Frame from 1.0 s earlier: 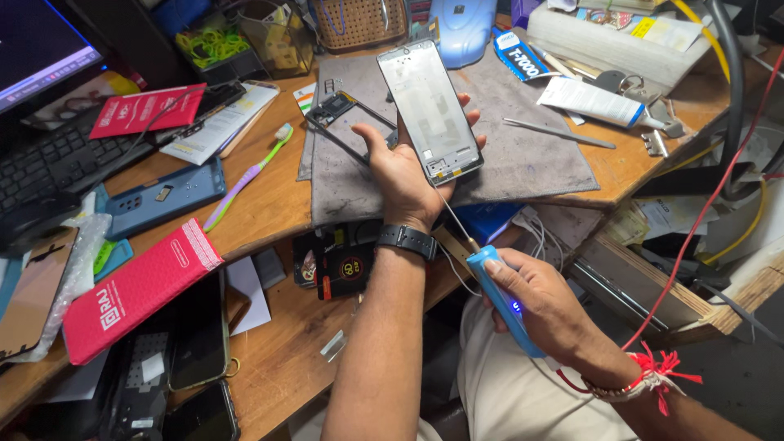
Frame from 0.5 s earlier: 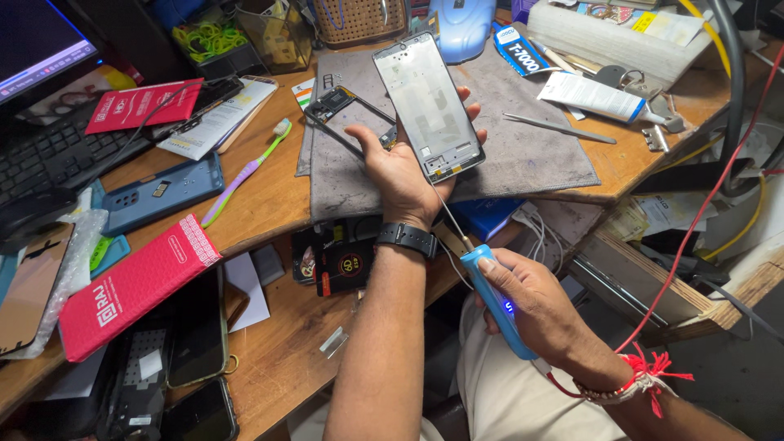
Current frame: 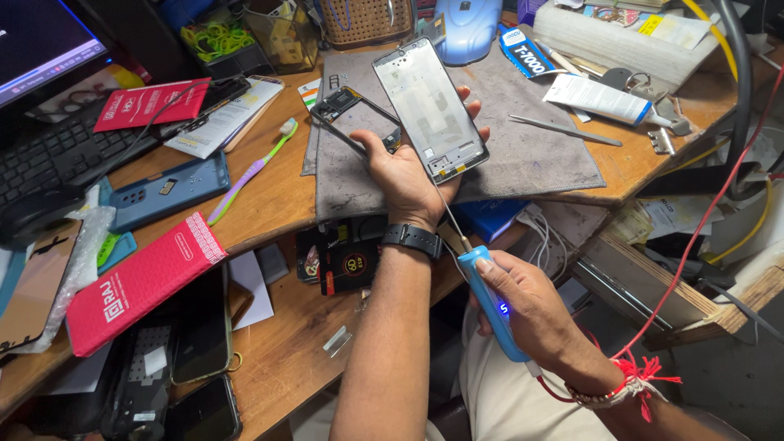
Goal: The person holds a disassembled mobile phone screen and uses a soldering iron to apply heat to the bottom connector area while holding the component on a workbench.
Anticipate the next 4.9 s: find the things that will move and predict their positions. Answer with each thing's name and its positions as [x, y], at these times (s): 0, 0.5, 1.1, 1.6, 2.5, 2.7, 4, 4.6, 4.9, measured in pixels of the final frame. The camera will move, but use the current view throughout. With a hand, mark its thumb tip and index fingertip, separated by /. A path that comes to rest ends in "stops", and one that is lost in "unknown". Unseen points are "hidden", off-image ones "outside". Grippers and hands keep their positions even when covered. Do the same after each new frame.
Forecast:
silver phone screen frame: [430, 111] [429, 110] [429, 112] [430, 113] [434, 114] [436, 113] [447, 108] stops
blue corded soldering tool: [494, 304] [484, 296] [476, 286] [471, 277] [470, 261] [471, 258] [466, 238] [463, 228] [462, 226]
left hand: [344, 132]/[439, 81] [345, 131]/[437, 80] [345, 133]/[438, 80] [363, 124]/[442, 86] [400, 115]/[441, 87] [402, 113]/[442, 84] [412, 113]/[449, 83] stops
right hand: [484, 262]/[467, 279] [476, 253]/[459, 271] [469, 243]/[452, 260] [464, 232]/[448, 251] [462, 216]/[447, 234] [465, 212]/[445, 229] [453, 190]/[444, 217] [449, 181]/[446, 215] [448, 175]/[445, 214]

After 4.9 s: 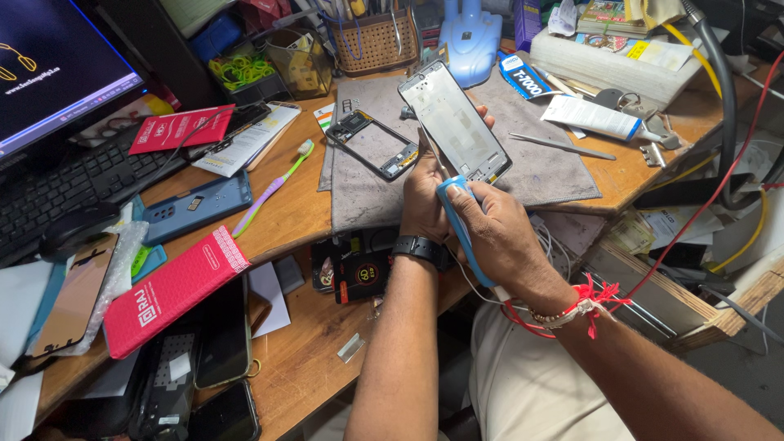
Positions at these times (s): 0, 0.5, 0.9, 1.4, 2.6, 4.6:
silver phone screen frame: [454, 125] [460, 124] [464, 135] [467, 138] [481, 160] [475, 167]
blue corded soldering tool: [466, 233] [467, 225] [573, 208] [580, 227] [623, 249] [577, 120]
left hand: [420, 132]/[457, 105] [425, 127]/[468, 107] [420, 123]/[480, 110] [421, 125]/[482, 112] [477, 134]/[457, 147] [505, 389]/[469, 395]
right hand: [451, 187]/[450, 222] [457, 176]/[445, 202] [585, 154]/[549, 167] [589, 177]/[554, 188] [638, 194]/[586, 206] [557, 139]/[568, 104]

